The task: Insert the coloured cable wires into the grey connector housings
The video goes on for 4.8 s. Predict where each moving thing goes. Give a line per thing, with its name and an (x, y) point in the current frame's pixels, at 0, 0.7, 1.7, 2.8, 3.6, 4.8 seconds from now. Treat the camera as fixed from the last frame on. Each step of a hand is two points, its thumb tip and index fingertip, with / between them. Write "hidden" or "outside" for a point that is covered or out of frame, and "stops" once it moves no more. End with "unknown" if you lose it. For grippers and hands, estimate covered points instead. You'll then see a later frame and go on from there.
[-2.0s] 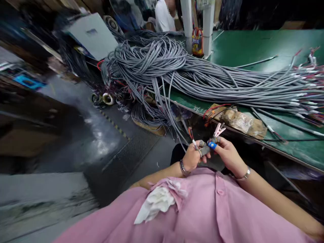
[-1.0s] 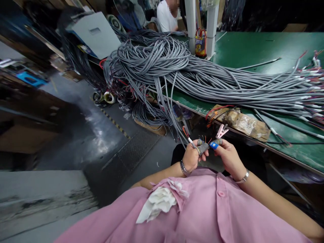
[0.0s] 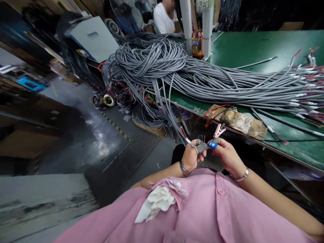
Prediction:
grey cables with coloured wire ends: (189, 142) (194, 145) (187, 140) (203, 132) (197, 137) (198, 136)
left hand: (206, 145)/(203, 149) (210, 150)/(204, 155) (203, 143)/(198, 148) (210, 145)/(211, 144) (212, 146)/(207, 149) (214, 143)/(209, 147)
right hand: (211, 144)/(211, 145) (212, 146)/(214, 148) (225, 139)/(226, 142) (228, 126)/(218, 130) (227, 127)/(217, 131) (225, 127)/(218, 133)

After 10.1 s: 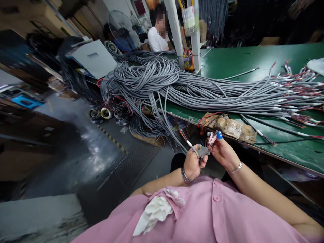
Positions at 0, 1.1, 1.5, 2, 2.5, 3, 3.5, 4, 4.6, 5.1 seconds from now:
grey cables with coloured wire ends: (190, 144) (191, 145) (190, 151) (194, 157) (192, 157) (197, 159) (193, 152) (189, 152) (187, 151) (184, 150)
left hand: (206, 149)/(204, 153) (206, 147)/(203, 152) (205, 151)/(202, 156) (207, 158)/(203, 162) (206, 158)/(202, 163) (211, 163)/(207, 166) (206, 154)/(205, 160) (203, 153)/(204, 159) (199, 150)/(201, 157) (197, 150)/(199, 155)
right hand: (219, 132)/(212, 136) (219, 131)/(212, 135) (221, 137)/(211, 143) (208, 154)/(208, 152) (216, 145)/(216, 146) (207, 156)/(209, 158) (210, 153)/(210, 155) (210, 148)/(209, 151) (204, 151)/(205, 153) (214, 144)/(212, 148)

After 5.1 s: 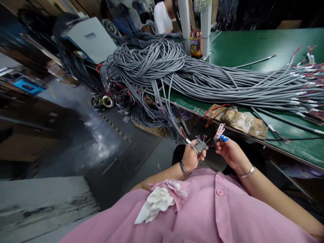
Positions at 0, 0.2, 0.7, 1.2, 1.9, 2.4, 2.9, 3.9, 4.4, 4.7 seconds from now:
grey cables with coloured wire ends: (189, 142) (192, 140) (200, 135) (198, 134) (199, 136) (201, 137) (202, 146) (200, 142) (197, 143) (197, 140)
left hand: (204, 143)/(205, 148) (208, 144)/(209, 150) (216, 141)/(215, 146) (215, 141)/(214, 147) (216, 142)/(215, 148) (217, 142)/(215, 148) (219, 147)/(216, 152) (215, 142)/(214, 147) (213, 145)/(213, 150) (215, 144)/(215, 150)
right hand: (222, 137)/(218, 141) (228, 130)/(218, 136) (230, 126)/(218, 134) (228, 126)/(220, 130) (228, 126)/(219, 130) (230, 126)/(220, 131) (232, 125)/(222, 131) (228, 126)/(221, 132) (227, 128)/(221, 131) (229, 126)/(220, 131)

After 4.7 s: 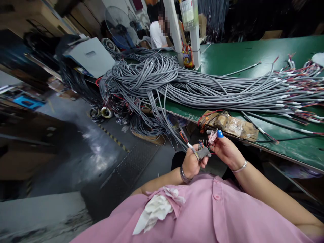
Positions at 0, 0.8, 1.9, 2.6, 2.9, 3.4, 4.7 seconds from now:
grey cables with coloured wire ends: (190, 146) (194, 152) (195, 152) (192, 151) (191, 150) (192, 142) (194, 147)
left hand: (207, 149)/(208, 155) (208, 154)/(206, 160) (208, 155)/(208, 164) (205, 152)/(206, 160) (204, 151)/(205, 158) (208, 147)/(208, 154) (207, 145)/(207, 152)
right hand: (219, 131)/(212, 136) (216, 142)/(212, 150) (207, 152)/(209, 154) (207, 147)/(208, 151) (208, 148)/(210, 150) (218, 134)/(212, 140) (216, 132)/(211, 137)

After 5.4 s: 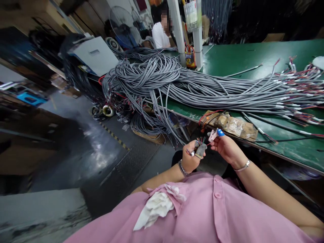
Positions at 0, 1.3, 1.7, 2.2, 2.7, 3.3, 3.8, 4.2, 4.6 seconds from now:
grey cables with coloured wire ends: (192, 152) (181, 150) (184, 156) (171, 162) (198, 191) (206, 169) (207, 158) (201, 151) (204, 153)
left hand: (205, 146)/(204, 150) (196, 147)/(196, 152) (200, 154)/(200, 160) (185, 160)/(195, 157) (204, 197)/(207, 192) (214, 179)/(212, 173) (216, 165)/(213, 165) (203, 150)/(204, 156) (211, 157)/(209, 163)
right hand: (220, 130)/(212, 136) (222, 138)/(215, 141) (225, 147)/(219, 149) (228, 166)/(223, 161) (211, 222)/(207, 197) (211, 170)/(210, 166) (212, 156)/(215, 156) (208, 157)/(210, 159) (209, 152)/(210, 153)

